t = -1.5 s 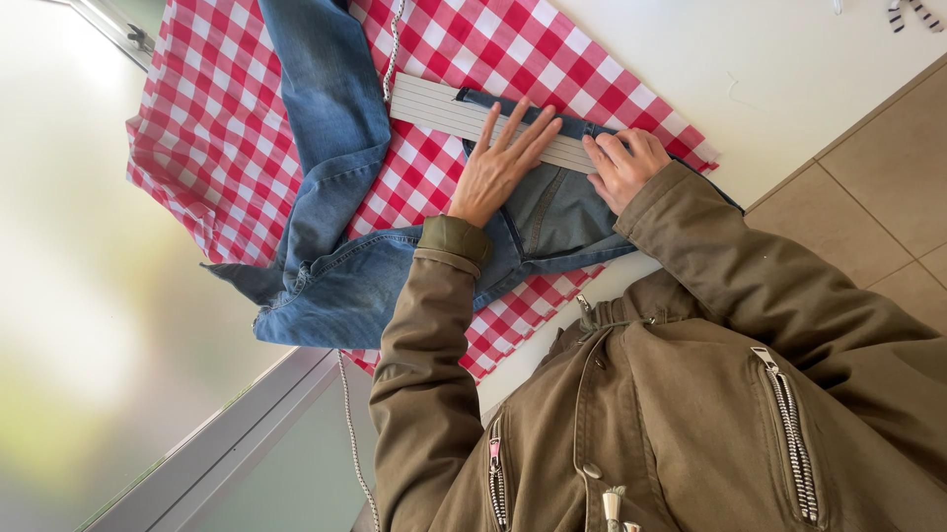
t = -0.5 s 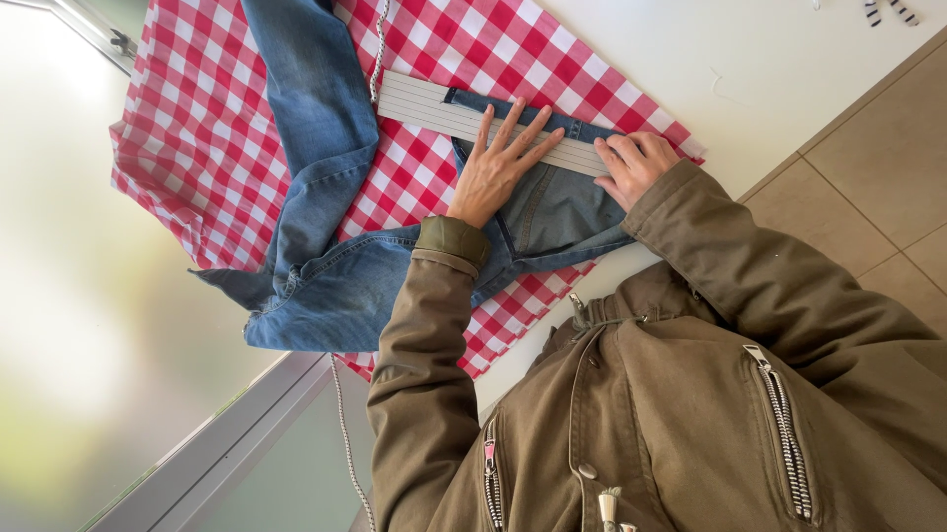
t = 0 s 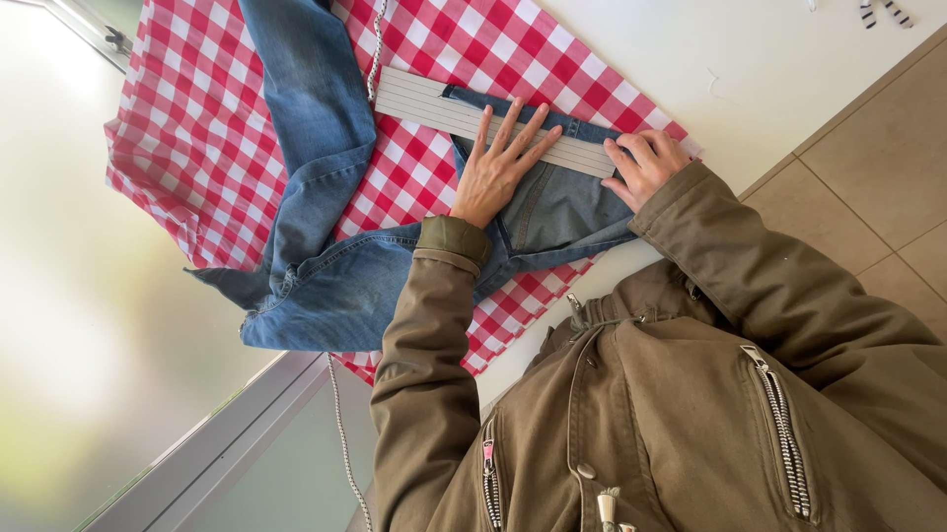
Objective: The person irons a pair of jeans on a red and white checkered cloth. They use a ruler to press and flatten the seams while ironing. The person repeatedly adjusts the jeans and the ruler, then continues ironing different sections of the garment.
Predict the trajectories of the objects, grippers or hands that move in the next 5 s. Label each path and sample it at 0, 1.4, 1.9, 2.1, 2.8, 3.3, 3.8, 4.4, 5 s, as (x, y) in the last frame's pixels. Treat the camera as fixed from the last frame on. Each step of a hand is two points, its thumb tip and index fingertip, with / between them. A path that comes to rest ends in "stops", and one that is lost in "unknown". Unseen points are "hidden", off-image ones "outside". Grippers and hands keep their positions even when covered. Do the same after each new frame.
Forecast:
white and magenta iron: hidden hidden hidden hidden hidden hidden outside (649, 137) (649, 130)
left hand: (528, 156)/(564, 130) (515, 155)/(575, 135) (520, 154)/(579, 133) (522, 155)/(578, 132) (536, 159)/(577, 126) (541, 162)/(571, 123) (537, 163)/(568, 124) (543, 162)/(559, 122) (553, 163)/(552, 120)
right hand: (611, 185)/(611, 143) (622, 162)/(617, 156) (629, 167)/(614, 153) (612, 172)/(597, 147) (614, 164)/(595, 141) (614, 187)/(604, 143) outside (679, 152)/(697, 116) (686, 141)/(696, 103)

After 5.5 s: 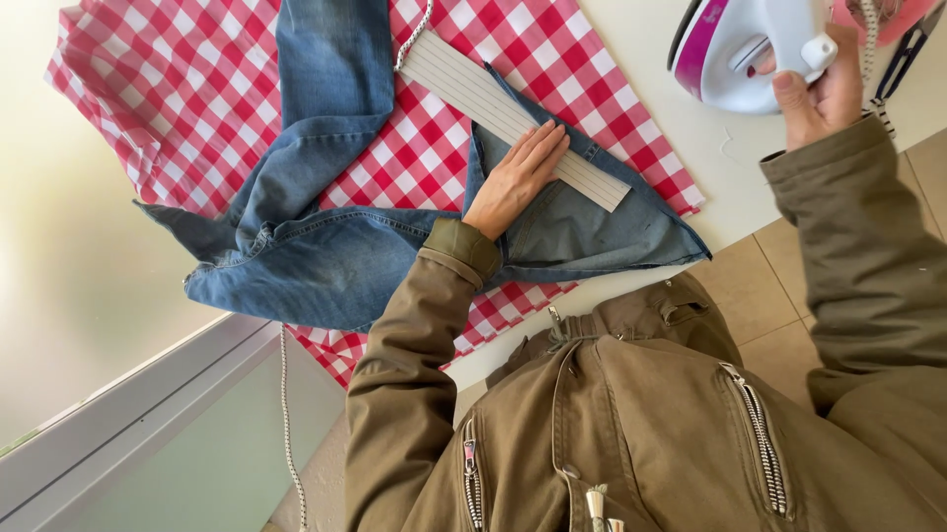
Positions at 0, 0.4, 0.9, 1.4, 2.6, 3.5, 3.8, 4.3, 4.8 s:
white and magenta iron: (747, 52) (785, 48) (791, 65) stops
left hand: (558, 177)/(567, 135) (554, 174)/(571, 139) (546, 175)/(576, 142) (548, 176)/(582, 145) (539, 174)/(591, 157) (556, 184)/(593, 151) stops
right hand: (770, 79)/(786, 48) (782, 98)/(809, 57) (653, 180)/(670, 171) (608, 169)/(602, 165) (632, 192)/(628, 185) (634, 188)/(632, 184) (631, 191)/(631, 188) (632, 197)/(632, 186) (667, 216)/(663, 205)

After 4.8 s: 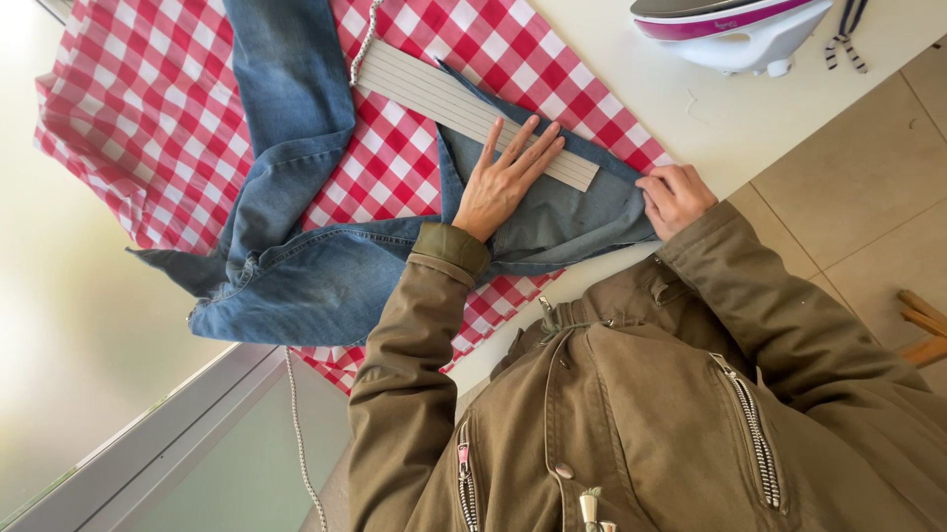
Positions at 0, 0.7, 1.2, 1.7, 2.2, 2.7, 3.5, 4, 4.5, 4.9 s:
white and magenta iron: (731, 30) (731, 30) (719, 20) (634, 155) (605, 147) (600, 148) (594, 134) (584, 126) stops
left hand: (531, 172)/(562, 134) (531, 172)/(563, 136) (526, 170)/(557, 134) (542, 175)/(550, 136) (547, 173)/(527, 141) (497, 116)/(512, 93) (498, 124)/(506, 105) (447, 71)/(437, 67) (450, 74)/(462, 64) (443, 93)/(453, 67)
right hand: (649, 192)/(643, 182) (661, 211)/(663, 194) (716, 59)/(745, 25) (658, 167)/(677, 132) (621, 156)/(642, 121) (618, 155)/(639, 121) (609, 144)/(632, 107) (597, 137)/(619, 99) stops

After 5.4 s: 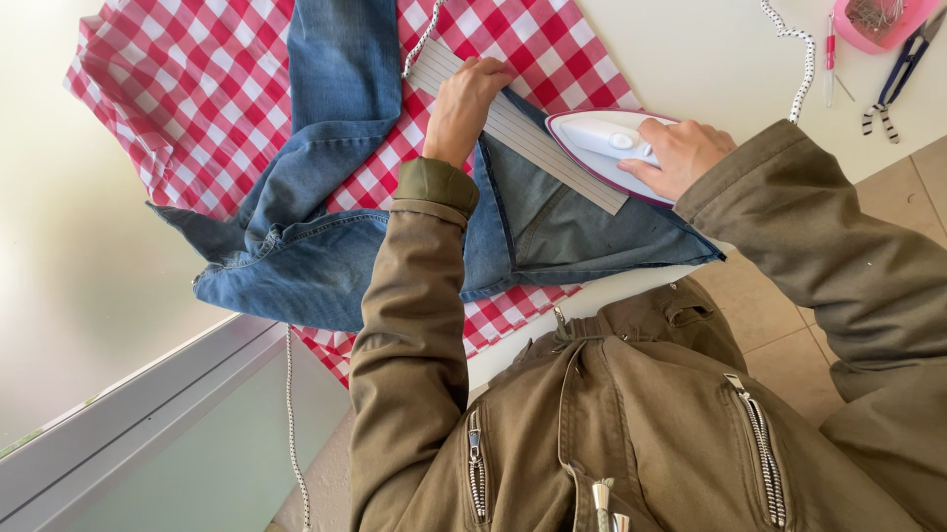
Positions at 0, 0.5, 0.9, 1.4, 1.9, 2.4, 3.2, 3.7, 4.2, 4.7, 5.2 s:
white and magenta iron: (621, 149) (622, 149) (621, 151) (620, 150) (621, 154) (616, 151) (602, 143) (598, 142) (586, 132) (573, 124) (572, 125)
left hand: (488, 88)/(509, 74) (489, 103)/(501, 85) (490, 104)/(497, 92) (485, 113)/(494, 96) (521, 129)/(536, 107) (519, 137)/(534, 114) (506, 130)/(519, 110) (495, 115)/(507, 94) (491, 119)/(501, 99) (476, 105)/(488, 91) (496, 87)/(480, 100)
right hand: (621, 167)/(646, 135) (622, 166)/(646, 135) (622, 169)/(644, 136) (621, 168)/(644, 137) (621, 170)/(646, 140) (616, 169)/(641, 139) (604, 158)/(628, 128) (598, 155)/(623, 121) (584, 145)/(610, 114) (572, 138)/(597, 109) (570, 139)/(595, 110)

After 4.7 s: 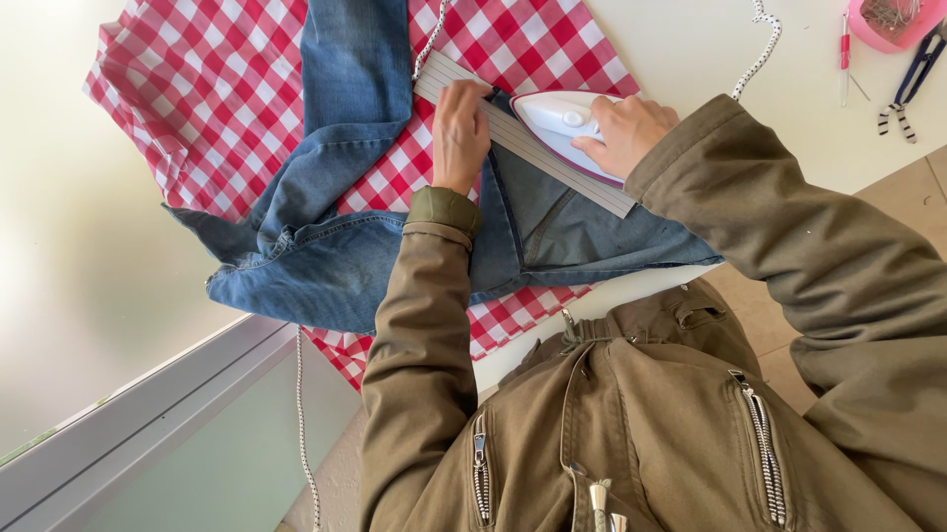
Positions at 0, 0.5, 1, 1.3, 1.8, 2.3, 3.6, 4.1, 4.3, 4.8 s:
white and magenta iron: (577, 129) (576, 129) (570, 128) (562, 123) (546, 114) (549, 102) (563, 48) stops
left hand: (482, 110)/(493, 96) (501, 93)/(486, 105) (496, 96)/(488, 100) (489, 96)/(487, 101) (479, 100)/(463, 93) (473, 102)/(461, 72) (476, 65)/(470, 46) stops
right hand: (576, 142)/(601, 114) (575, 144)/(600, 115) (569, 140)/(593, 112) (559, 136)/(584, 107) (542, 127)/(566, 95) (544, 106)/(563, 76) (548, 42)/outside (551, 42)/outside (553, 40)/outside (557, 40)/outside

